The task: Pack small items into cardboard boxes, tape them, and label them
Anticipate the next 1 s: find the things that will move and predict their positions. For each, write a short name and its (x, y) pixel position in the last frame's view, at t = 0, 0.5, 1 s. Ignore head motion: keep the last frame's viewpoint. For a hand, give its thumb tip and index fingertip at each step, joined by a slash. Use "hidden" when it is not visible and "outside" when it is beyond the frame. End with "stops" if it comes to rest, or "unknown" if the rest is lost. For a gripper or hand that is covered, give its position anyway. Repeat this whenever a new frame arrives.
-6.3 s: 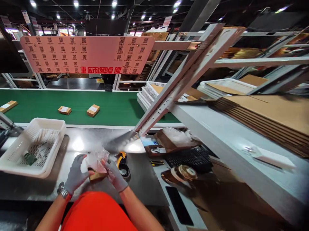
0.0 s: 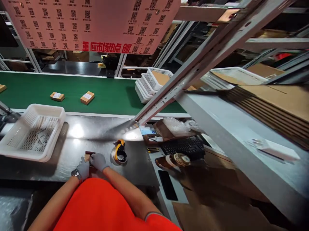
right hand: (91, 158)/(92, 158) (89, 169)/(88, 161) (97, 165)/(98, 168)

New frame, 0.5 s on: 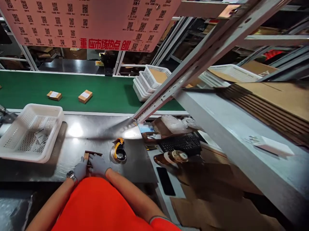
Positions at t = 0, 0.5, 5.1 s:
yellow tape dispenser: (119, 151) (119, 151) (110, 170)
left hand: (84, 167)/(87, 160) (88, 164)/(87, 163) (89, 152)/(84, 159)
right hand: (89, 168)/(87, 160) (97, 164)/(98, 167) (115, 180)/(112, 173)

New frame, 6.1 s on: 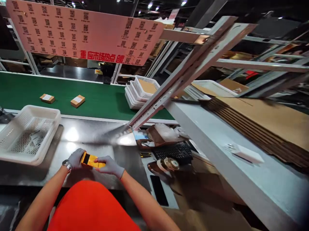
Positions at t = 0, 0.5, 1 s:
left hand: (85, 167)/(87, 155) (78, 173)/(79, 153) (84, 169)/(85, 156)

